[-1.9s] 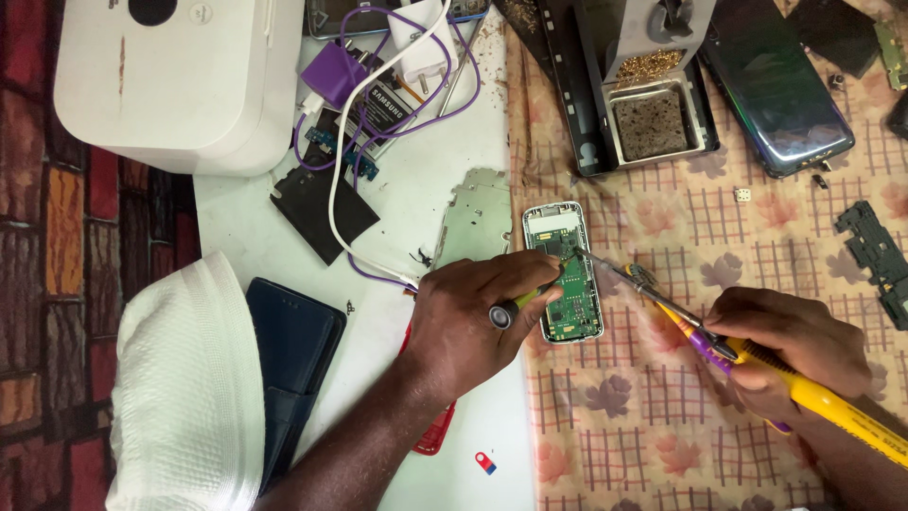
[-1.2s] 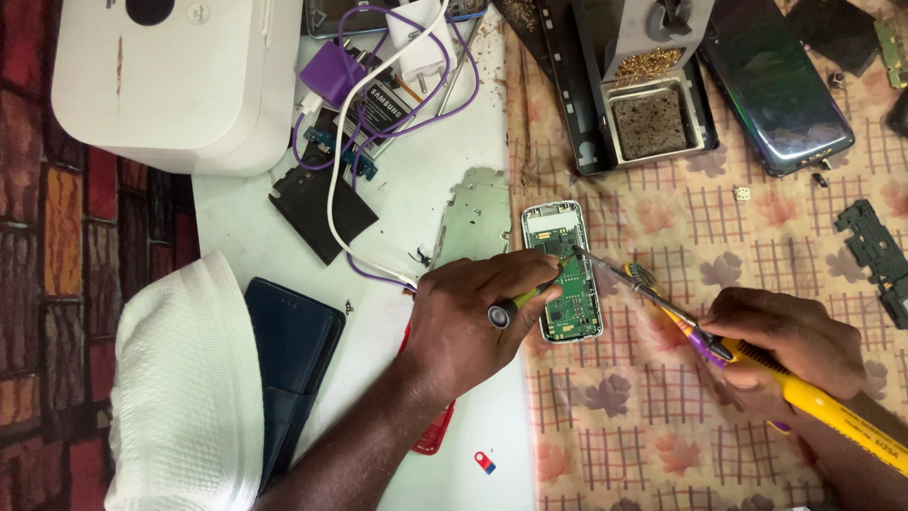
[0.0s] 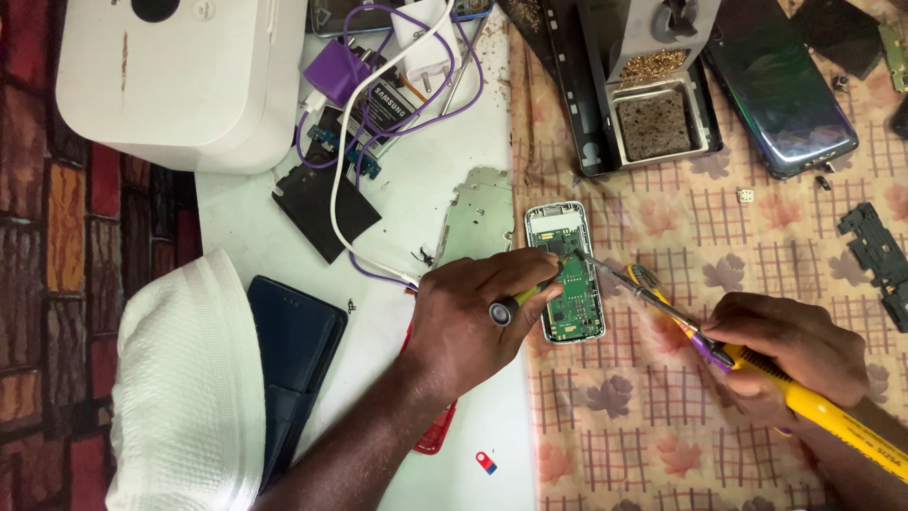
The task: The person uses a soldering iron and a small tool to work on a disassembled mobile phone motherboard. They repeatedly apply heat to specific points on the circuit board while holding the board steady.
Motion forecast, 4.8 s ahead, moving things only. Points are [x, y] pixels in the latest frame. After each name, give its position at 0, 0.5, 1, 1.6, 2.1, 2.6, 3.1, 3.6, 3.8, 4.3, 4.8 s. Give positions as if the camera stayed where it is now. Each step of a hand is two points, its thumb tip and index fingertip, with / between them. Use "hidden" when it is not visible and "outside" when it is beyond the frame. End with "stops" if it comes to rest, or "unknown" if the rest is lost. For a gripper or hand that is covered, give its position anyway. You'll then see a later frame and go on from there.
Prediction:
left hand: [554, 296]/[549, 269] [556, 298]/[548, 270] [554, 297]/[549, 271] [541, 280]/[533, 261] stops
right hand: [730, 363]/[721, 320] [714, 339]/[717, 319] [716, 359]/[715, 320] [705, 365]/[709, 325] [712, 357]/[722, 324] [721, 365]/[719, 319] [714, 365]/[712, 321] [699, 338]/[705, 322] [699, 364]/[707, 323] [696, 364]/[706, 321] [694, 349]/[702, 322]

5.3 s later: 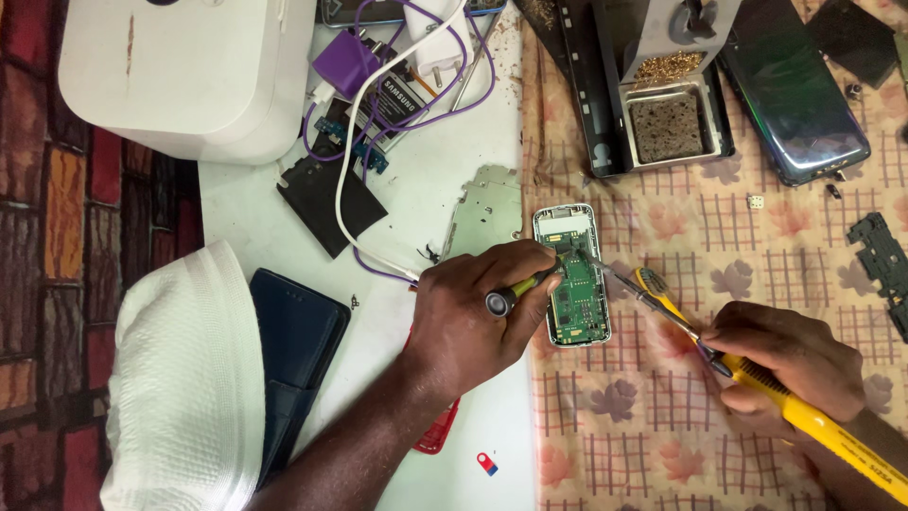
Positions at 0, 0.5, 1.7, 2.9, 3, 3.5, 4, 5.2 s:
yellow soldering iron: [733, 365] [730, 361] [733, 342] [770, 351] [782, 353] [794, 367] [784, 347] [770, 339]
left hand: [549, 282]/[542, 264] [548, 281]/[540, 264] [549, 277]/[541, 257] [550, 289]/[537, 270] [549, 293]/[536, 274] [550, 290]/[538, 275] [563, 305]/[548, 276] [564, 306]/[551, 278]
right hand: [713, 380]/[719, 328] [710, 367]/[715, 323] [722, 349]/[722, 317] [781, 352]/[724, 318] [796, 356]/[744, 320] [811, 390]/[741, 336] [798, 371]/[740, 329] [773, 356]/[734, 313]

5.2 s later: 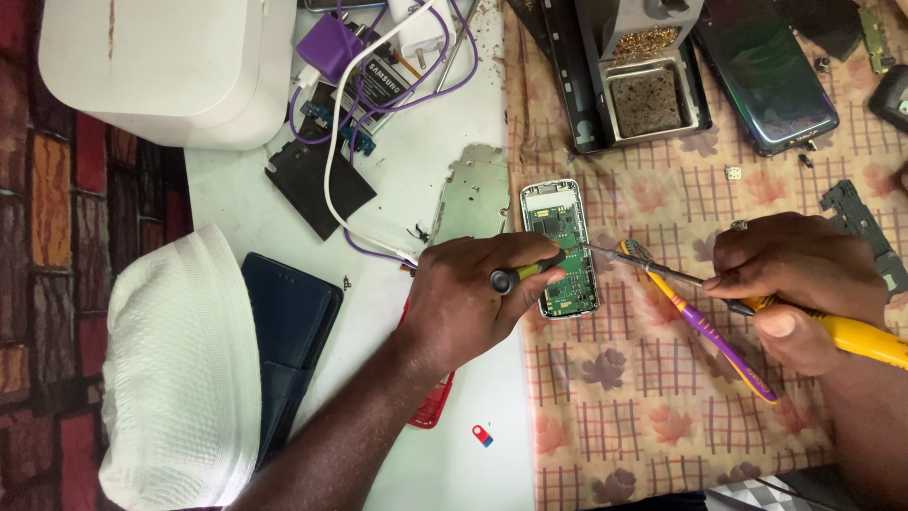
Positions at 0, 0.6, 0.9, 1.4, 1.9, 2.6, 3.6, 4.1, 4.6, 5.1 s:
right hand: [758, 318]/[720, 282] [739, 298]/[766, 301] [733, 284]/[774, 285] [762, 284]/[806, 294] [759, 285]/[798, 290] [749, 287]/[806, 291] [756, 288]/[812, 302] [755, 288]/[812, 307] [749, 289]/[799, 304] [748, 288]/[808, 304]

